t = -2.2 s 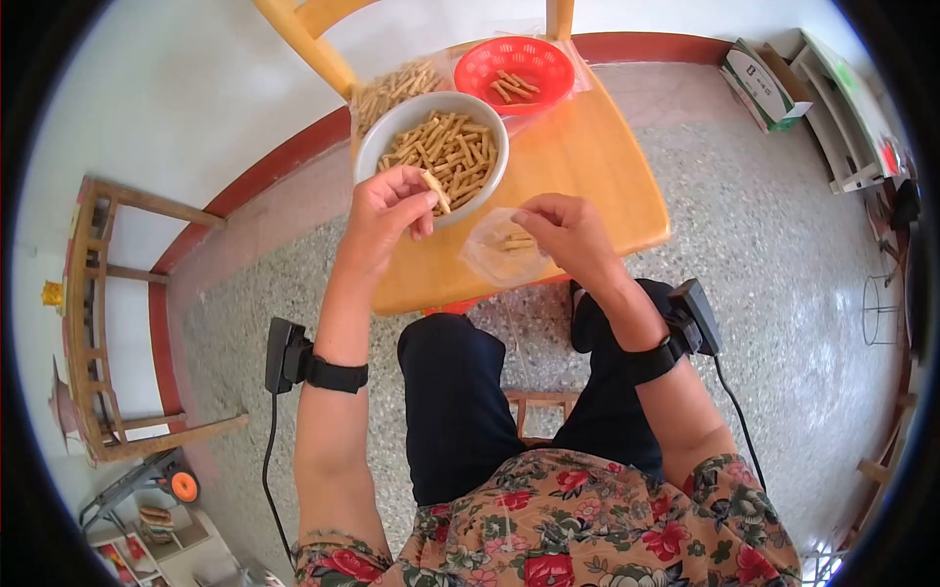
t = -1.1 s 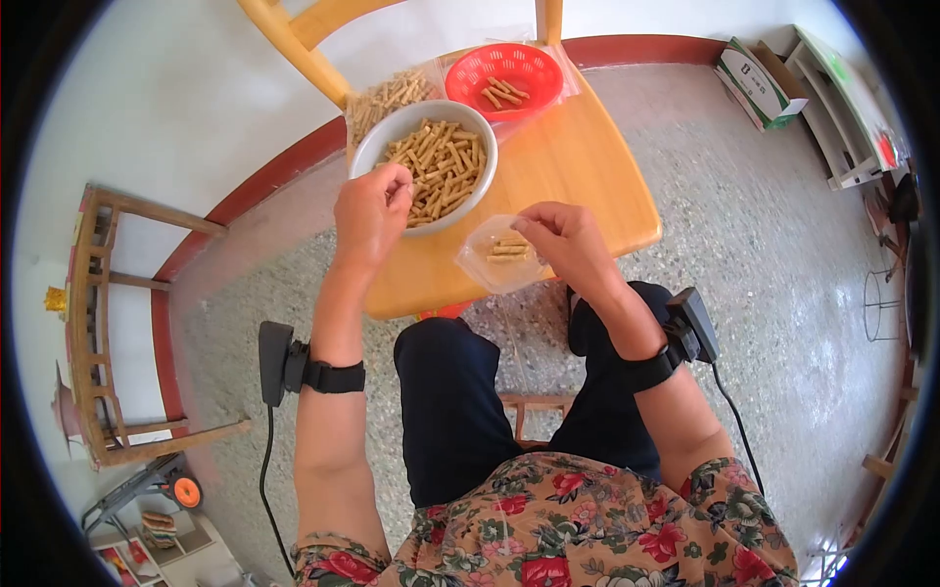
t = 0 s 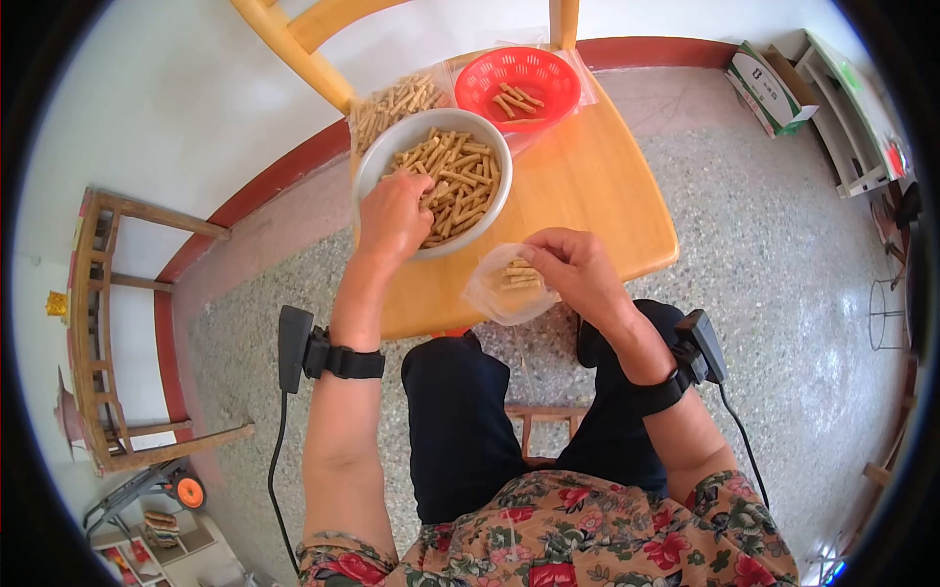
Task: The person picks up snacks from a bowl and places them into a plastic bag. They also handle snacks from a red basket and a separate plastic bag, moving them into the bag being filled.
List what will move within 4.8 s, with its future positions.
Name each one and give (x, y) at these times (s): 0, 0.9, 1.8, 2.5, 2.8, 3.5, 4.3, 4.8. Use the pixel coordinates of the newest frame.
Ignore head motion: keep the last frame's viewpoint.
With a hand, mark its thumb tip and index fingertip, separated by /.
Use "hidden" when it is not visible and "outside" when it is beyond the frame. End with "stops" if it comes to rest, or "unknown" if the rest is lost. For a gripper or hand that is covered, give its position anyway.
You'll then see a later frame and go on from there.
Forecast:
small clear zip bag: (511, 285) (520, 297) (522, 291) (519, 298) (513, 298) (531, 295) (512, 289) (507, 289)
tan snack stick: (436, 191) (495, 285) hidden hidden hidden hidden hidden hidden
tan snack stick: hidden hidden hidden (412, 206) (436, 228) hidden hidden hidden
left hand: (423, 211)/(427, 195) (494, 298)/(503, 286) (404, 223)/(407, 220) (420, 203)/(418, 196) (431, 226)/(436, 213) (516, 301)/(523, 288) (421, 213)/(421, 200) (424, 209)/(418, 207)
right hand: (527, 254)/(526, 256) (532, 270)/(531, 267) (544, 265)/(540, 265) (537, 268)/(536, 272) (529, 271)/(527, 269) (533, 266)/(530, 266) (533, 264)/(534, 270) (524, 262)/(524, 267)

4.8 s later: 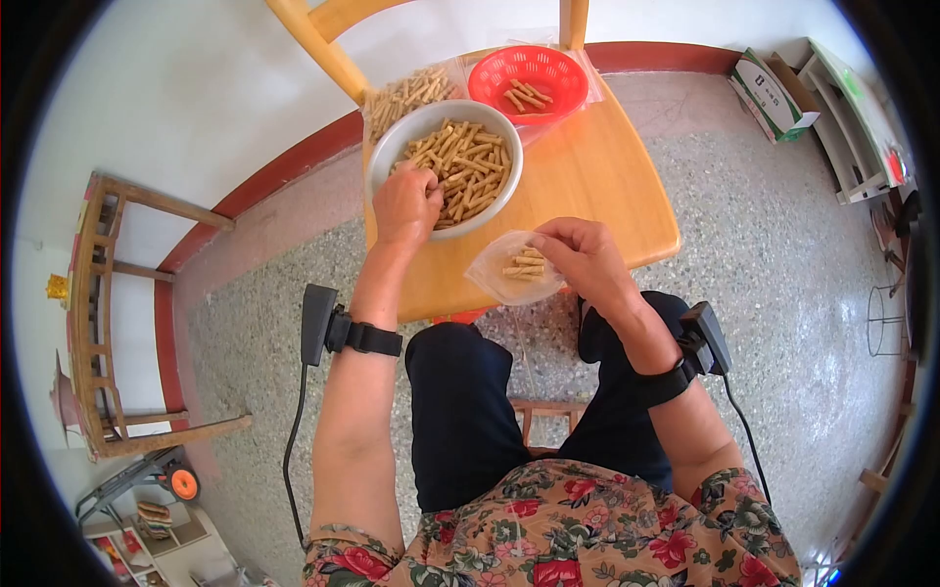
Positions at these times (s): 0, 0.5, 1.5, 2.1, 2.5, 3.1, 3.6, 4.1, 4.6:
small clear zip bag: (517, 269) (518, 273) (524, 271) (517, 269) (514, 270) (522, 280) (539, 272) (522, 267) (517, 265)
tan snack stick: hidden hidden hidden hidden (453, 200) (493, 251) hidden hidden hidden
left hand: (436, 194)/(430, 192) (436, 200)/(437, 193) (443, 214)/(443, 209) (443, 196)/(443, 186) (454, 202)/(455, 187) (496, 266)/(500, 249) (529, 269)/(533, 251) (387, 200)/(390, 193) (411, 179)/(411, 175)

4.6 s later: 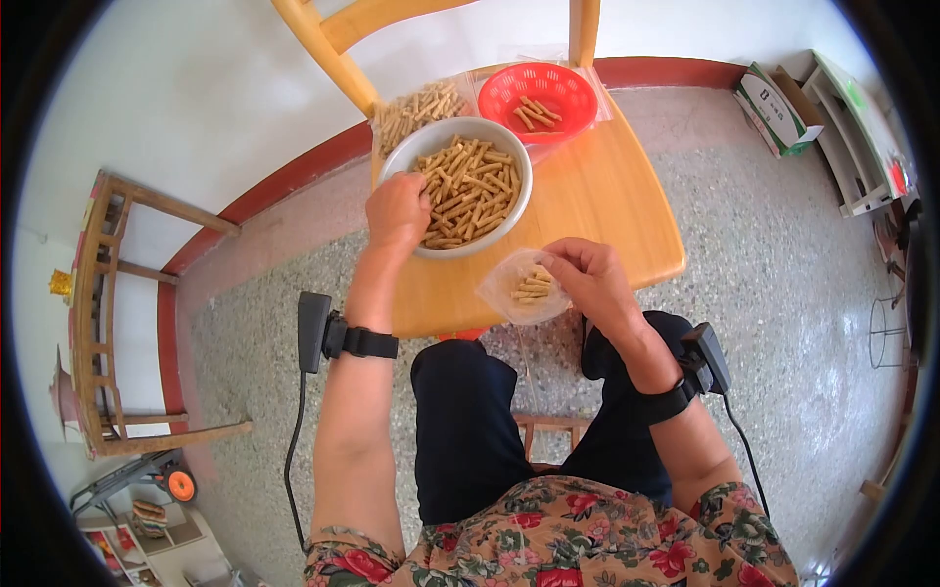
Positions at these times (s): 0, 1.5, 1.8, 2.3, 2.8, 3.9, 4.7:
small clear zip bag: (526, 286) (539, 299) (547, 296) (530, 292) (529, 290) (529, 291) (536, 284)
long tan snack stick: hidden hidden hidden hidden hidden (473, 213) (513, 107)
left hand: (420, 196)/(420, 192) (523, 304)/(525, 294) (536, 295)/(536, 286) (389, 211)/(392, 207) (400, 196)/(402, 196) (464, 210)/(462, 198) (517, 100)/(512, 93)

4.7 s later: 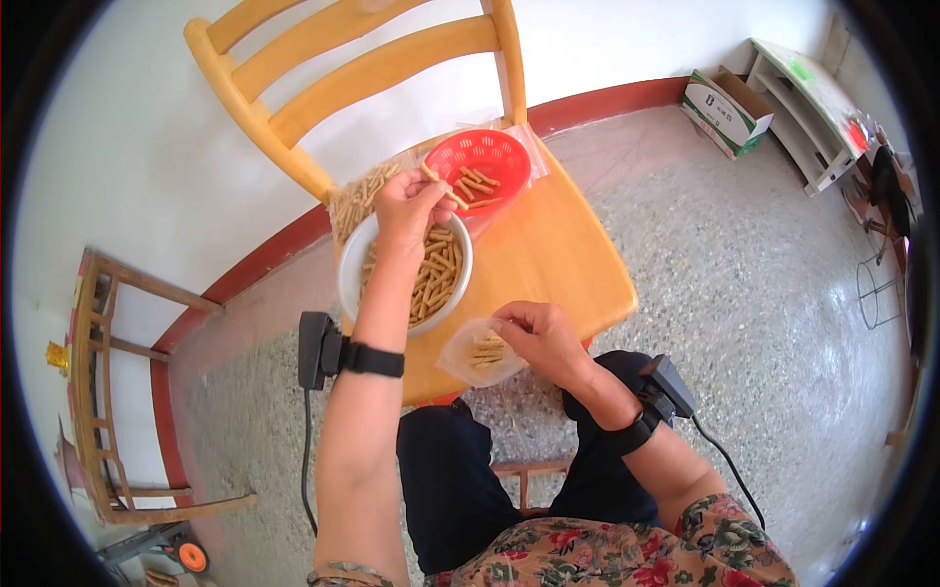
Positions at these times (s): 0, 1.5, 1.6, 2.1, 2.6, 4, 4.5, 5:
long tan snack stick: (445, 186) (483, 198) stops
tan snack stick: hidden hidden (379, 240) (471, 343) hidden hidden hidden hidden
tan snack stick: hidden hidden hidden hidden hidden (383, 283) (430, 329) (446, 335)
left hand: (444, 183)/(440, 176) (389, 247)/(384, 244) (383, 242)/(380, 243) (472, 353)/(470, 345) (391, 311)/(392, 307) (381, 287)/(382, 283) (426, 338)/(423, 323) (435, 339)/(442, 331)

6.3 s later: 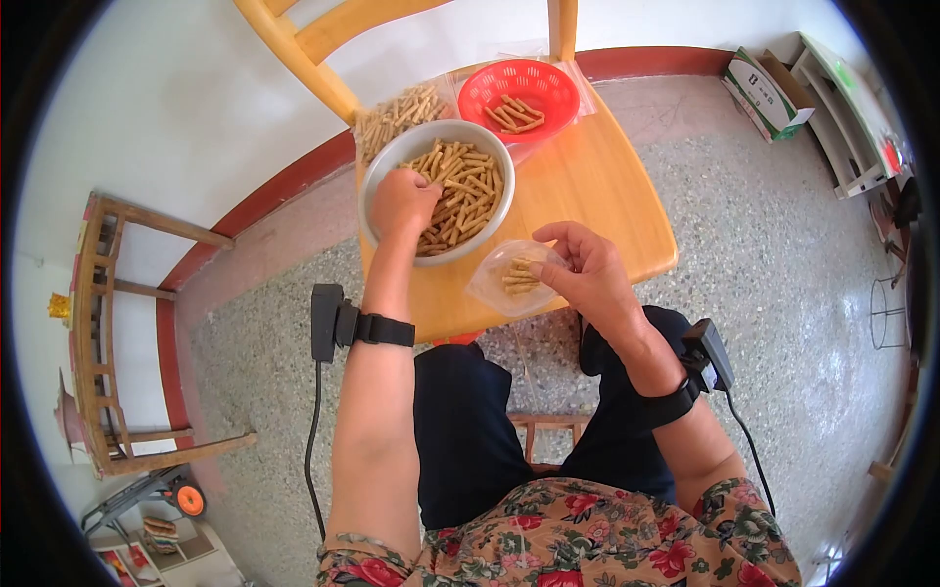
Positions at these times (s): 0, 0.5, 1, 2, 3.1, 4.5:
left hand: (431, 189)/(426, 192) (441, 228)/(438, 222) (511, 292)/(511, 281) (434, 236)/(428, 231) (497, 291)/(499, 261) (516, 285)/(518, 282)

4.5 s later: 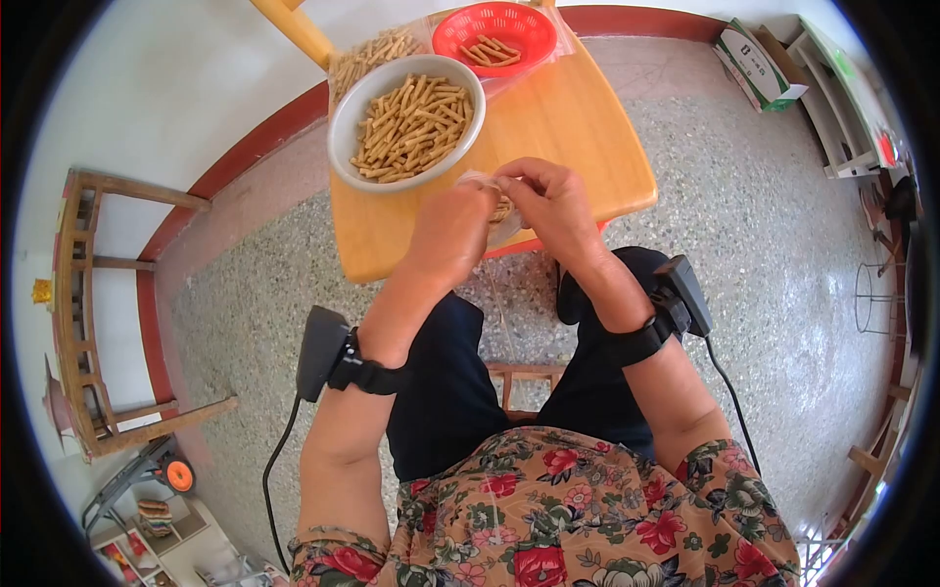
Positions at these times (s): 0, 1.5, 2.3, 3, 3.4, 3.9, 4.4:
small clear zip bag: (498, 210) (497, 218) (465, 182) (485, 132) (480, 132) (489, 125) (497, 125)
tan snack stick: hidden hidden hidden (402, 142) (413, 125) (472, 123) (468, 98)
left hand: (484, 208)/(487, 206) (433, 283)/(431, 283) (383, 136)/(380, 132) (395, 149)/(391, 141) (402, 141)/(401, 133) (473, 130)/(468, 116) (468, 111)/(473, 87)
right hand: (500, 183)/(496, 182) (527, 190)/(526, 188) (492, 136)/(483, 141) (500, 81)/(496, 88) (501, 84)/(495, 93) (505, 83)/(500, 88) (513, 84)/(506, 88)

